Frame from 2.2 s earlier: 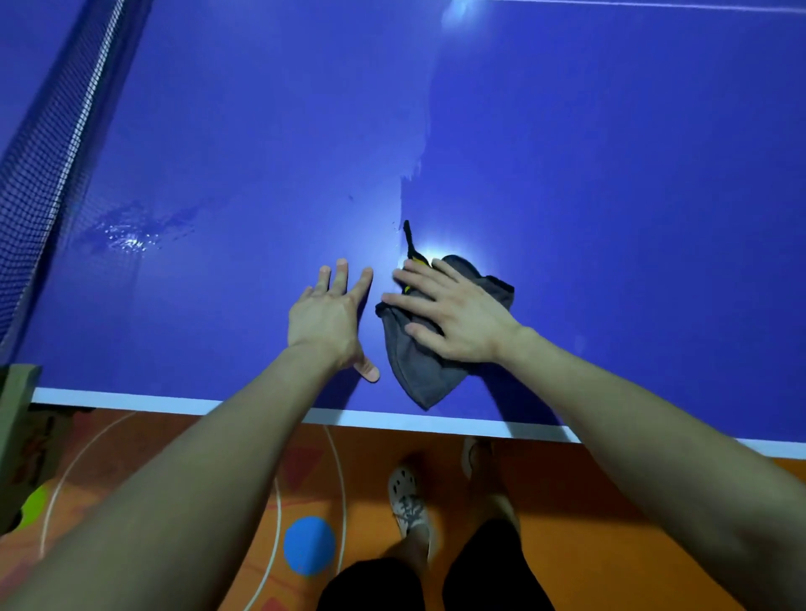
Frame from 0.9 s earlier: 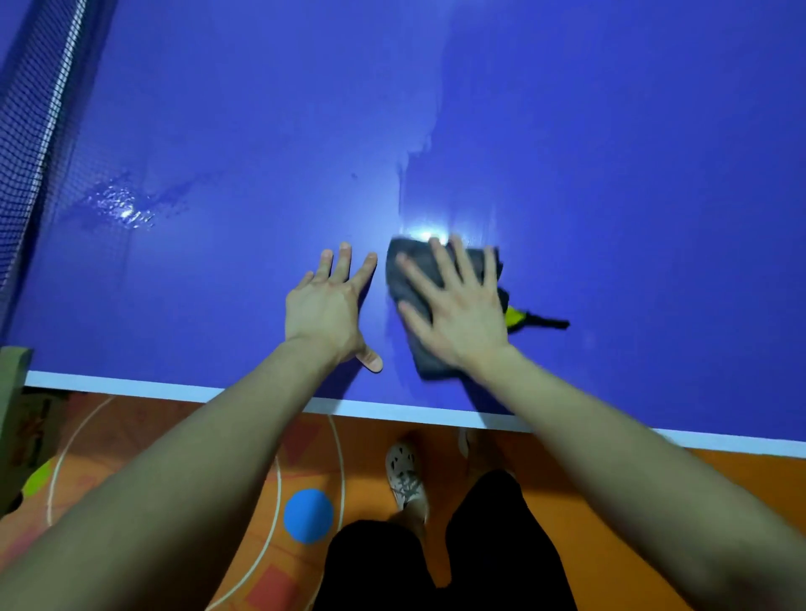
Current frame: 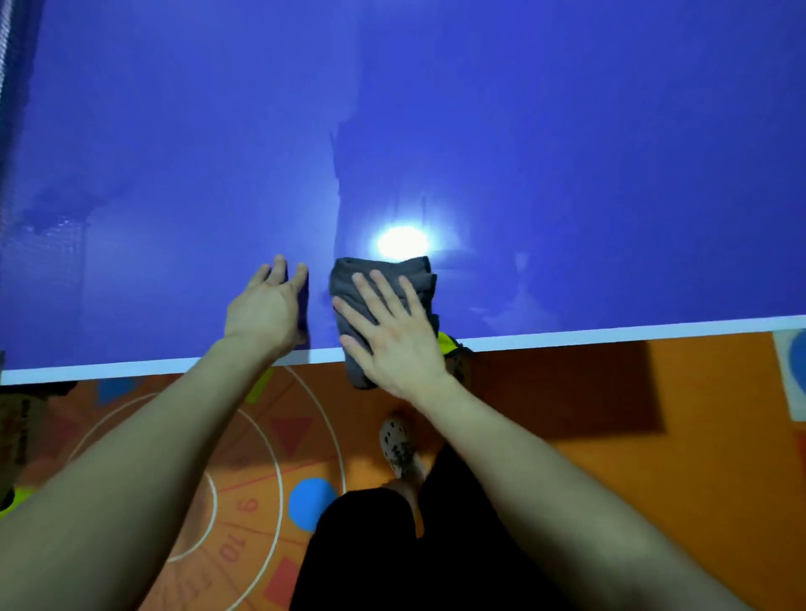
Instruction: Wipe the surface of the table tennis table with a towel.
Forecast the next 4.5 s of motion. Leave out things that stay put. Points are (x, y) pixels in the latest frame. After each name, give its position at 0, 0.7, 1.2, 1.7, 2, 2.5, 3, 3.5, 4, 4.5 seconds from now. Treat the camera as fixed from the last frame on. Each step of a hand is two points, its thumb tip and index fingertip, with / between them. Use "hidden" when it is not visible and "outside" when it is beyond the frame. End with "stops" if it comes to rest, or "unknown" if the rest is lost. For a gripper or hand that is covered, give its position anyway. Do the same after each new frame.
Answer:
gray and yellow towel: (385, 317) (484, 304) (372, 299) (384, 256) (501, 181) (390, 186) (352, 166) (373, 101) (420, 26) outside
left hand: (305, 333)/(296, 257) (301, 336)/(294, 259) (304, 335)/(295, 257) (304, 338)/(299, 259) (291, 272)/(297, 227) (286, 190)/(291, 132) (296, 146)/(292, 44) (302, 119)/(302, 8) (303, 117)/(306, 2) (305, 112)/outside
right hand: (346, 331)/(344, 289) (445, 302)/(461, 254) (330, 302)/(333, 253) (342, 250)/(358, 203) (470, 175)/(481, 134) (366, 186)/(352, 151) (328, 175)/(309, 139) (331, 108)/(339, 64) (392, 18)/outside outside

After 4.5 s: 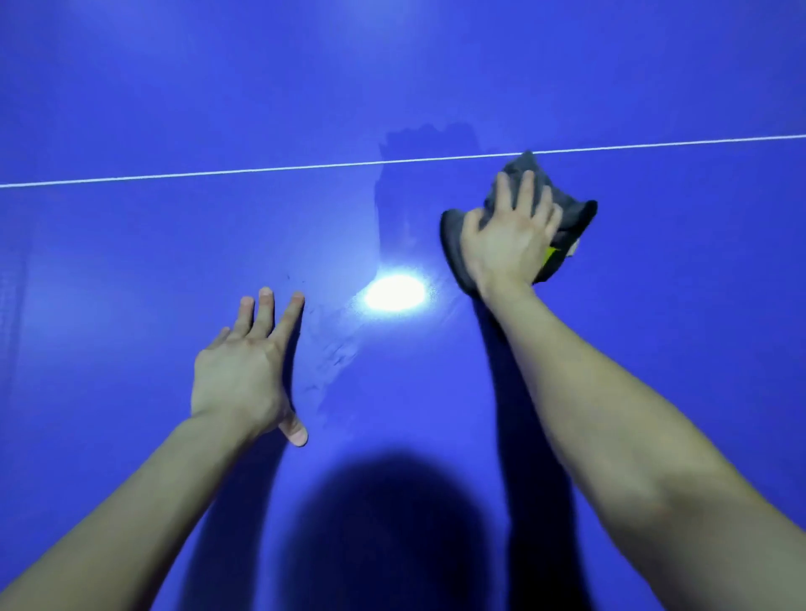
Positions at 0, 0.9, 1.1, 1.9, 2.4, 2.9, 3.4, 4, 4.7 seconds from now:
gray and yellow towel: (519, 227) (399, 206) (572, 186) (474, 207) (333, 286) (262, 375) (260, 200) (258, 189) (244, 251)
left hand: (315, 449)/(305, 283) (318, 447)/(300, 282) (317, 450)/(300, 284) (310, 454)/(295, 289) (199, 401)/(168, 254) (185, 392)/(154, 247) (184, 391)/(157, 249) stops
right hand: (480, 213)/(502, 180) (367, 206)/(362, 171) (546, 165)/(561, 140) (432, 203)/(454, 173) (282, 299)/(296, 239) (219, 395)/(217, 326) (213, 199)/(233, 157) (206, 189)/(222, 149) (197, 253)/(209, 210)

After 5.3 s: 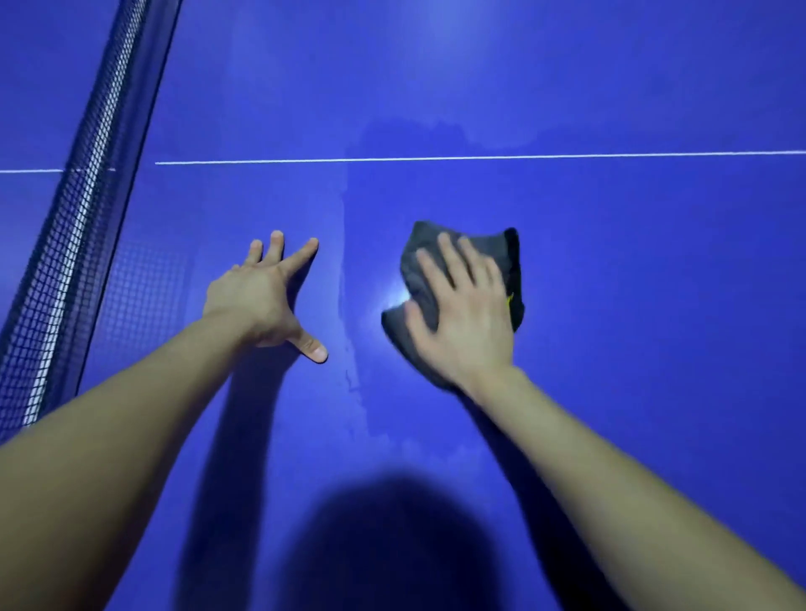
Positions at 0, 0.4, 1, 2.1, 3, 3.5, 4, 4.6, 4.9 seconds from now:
gray and yellow towel: (456, 300) (492, 228) (507, 243) (509, 588) (380, 352) (370, 491) (355, 581) (355, 570) (380, 592)
left hand: (339, 367)/(321, 228) (334, 366)/(317, 229) (336, 368)/(318, 230) (348, 606)/(305, 414) (271, 588)/(249, 404) (267, 584)/(247, 401) (264, 589)/(249, 405) (261, 592)/(252, 410) outside/(224, 516)
right hand: (413, 296)/(426, 249) (451, 214)/(464, 181) (466, 234)/(475, 197) (458, 598)/(455, 525) (337, 352)/(351, 303) (334, 491)/(306, 435) (299, 582)/(300, 511) (307, 564)/(314, 502) (327, 583)/(324, 523)

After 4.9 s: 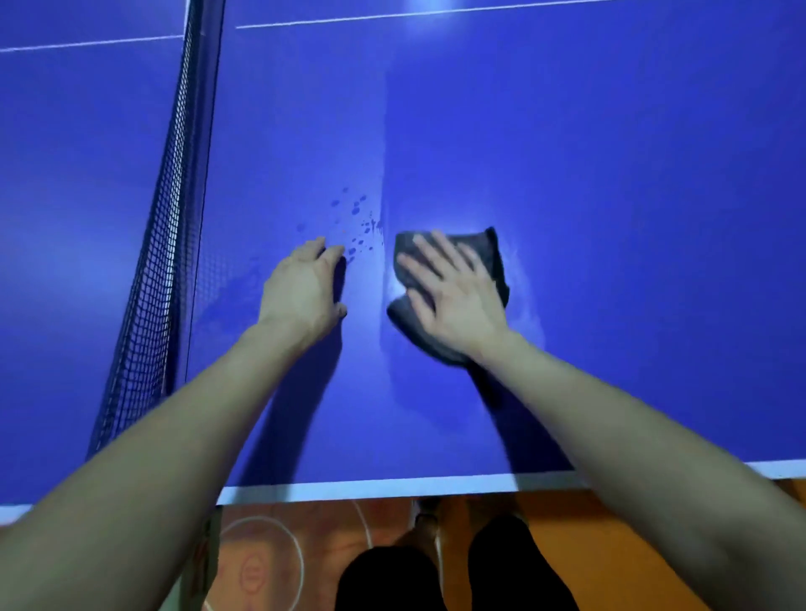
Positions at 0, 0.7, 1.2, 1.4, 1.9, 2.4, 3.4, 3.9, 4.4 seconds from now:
gray and yellow towel: (450, 294) (540, 261) (532, 345) (531, 284) (671, 443) (541, 458) (560, 355) (689, 311) (572, 271)
left hand: (355, 316)/(335, 241) (372, 469)/(333, 324) (371, 471)/(333, 324) (371, 472)/(336, 326) (370, 477)/(337, 326) (369, 478)/(337, 326) (372, 475)/(338, 324) (347, 415)/(333, 337) (360, 272)/(357, 222)
right hand: (412, 286)/(405, 251) (502, 248)/(510, 214) (489, 340)/(487, 296) (486, 274)/(503, 236) (625, 420)/(635, 377) (498, 457)/(510, 404) (510, 343)/(540, 301) (653, 288)/(678, 262) (535, 260)/(539, 224)

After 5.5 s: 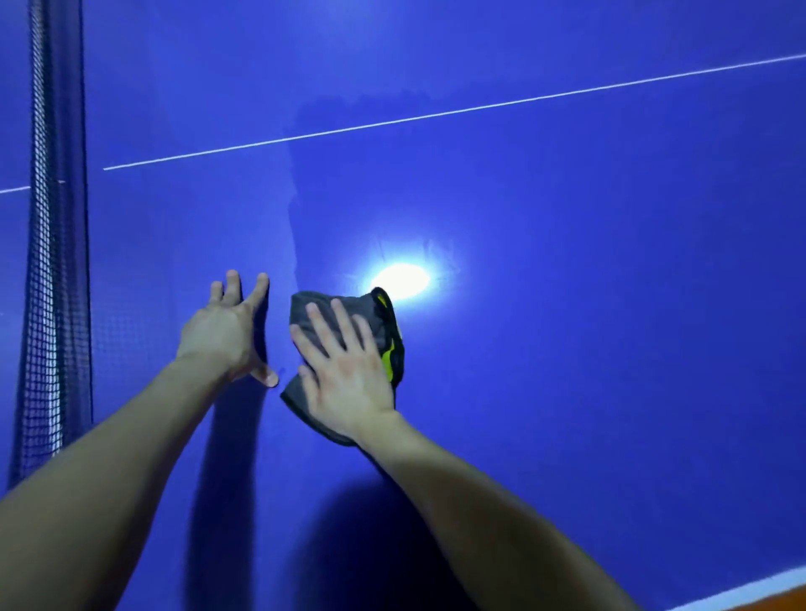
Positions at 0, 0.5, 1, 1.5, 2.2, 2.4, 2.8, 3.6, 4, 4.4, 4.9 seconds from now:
gray and yellow towel: (345, 363) (415, 291) (464, 222) (448, 175) (514, 159) (384, 234) (483, 396) (357, 513) (197, 571) (157, 544) (102, 573)
left hand: (281, 390)/(259, 269) (282, 390)/(263, 268) (283, 390)/(263, 266) (283, 379)/(261, 259) (285, 384)/(264, 262) (284, 388)/(264, 264) (284, 389)/(264, 269) (307, 516)/(288, 515) outside/(201, 563) outside outside
right hand: (299, 367)/(296, 325) (380, 283)/(390, 243) (429, 208)/(448, 179) (412, 163)/(428, 138) (482, 149)/(494, 128) (353, 231)/(354, 199) (454, 383)/(463, 345) (358, 460)/(368, 452) (223, 516)/(232, 509) (249, 458)/(286, 442) (240, 473)/(258, 454)

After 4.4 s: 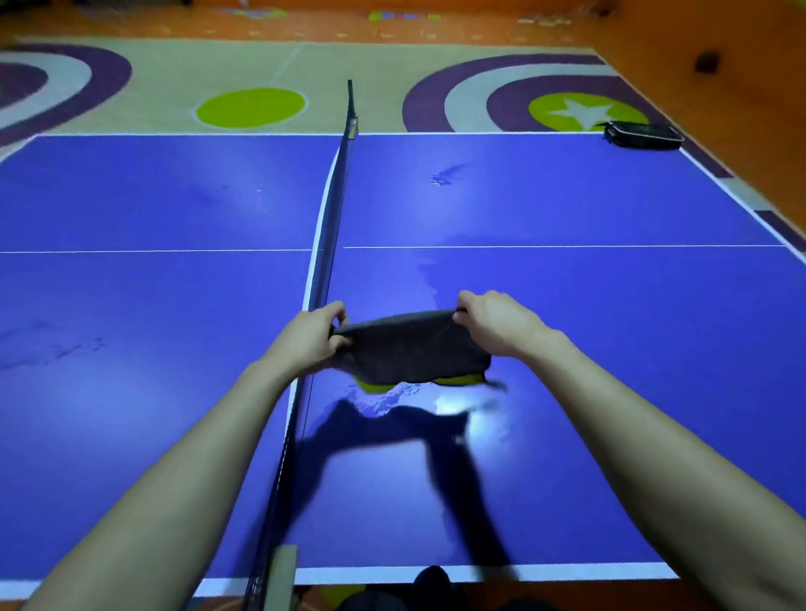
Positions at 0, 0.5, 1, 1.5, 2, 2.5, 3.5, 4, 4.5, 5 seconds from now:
gray and yellow towel: (411, 349) (388, 354) (383, 376) (379, 373) (370, 359) (382, 354) (344, 350) (386, 255) (407, 312) (412, 261)
left hand: (347, 339)/(339, 332) (320, 322)/(313, 337) (317, 379)/(310, 359) (311, 356)/(300, 351) (306, 352)/(310, 347) (329, 386)/(334, 379) (343, 327)/(350, 317) (367, 269)/(353, 258) (359, 342)/(357, 297) (354, 349)/(356, 286)
right hand: (463, 311)/(472, 315) (449, 328)/(462, 316) (476, 342)/(477, 344) (479, 345)/(479, 340) (453, 306)/(463, 322) (460, 278)/(456, 260) (379, 363)/(388, 351) (426, 249)/(422, 247) (389, 308)/(399, 289) (394, 256)/(407, 242)

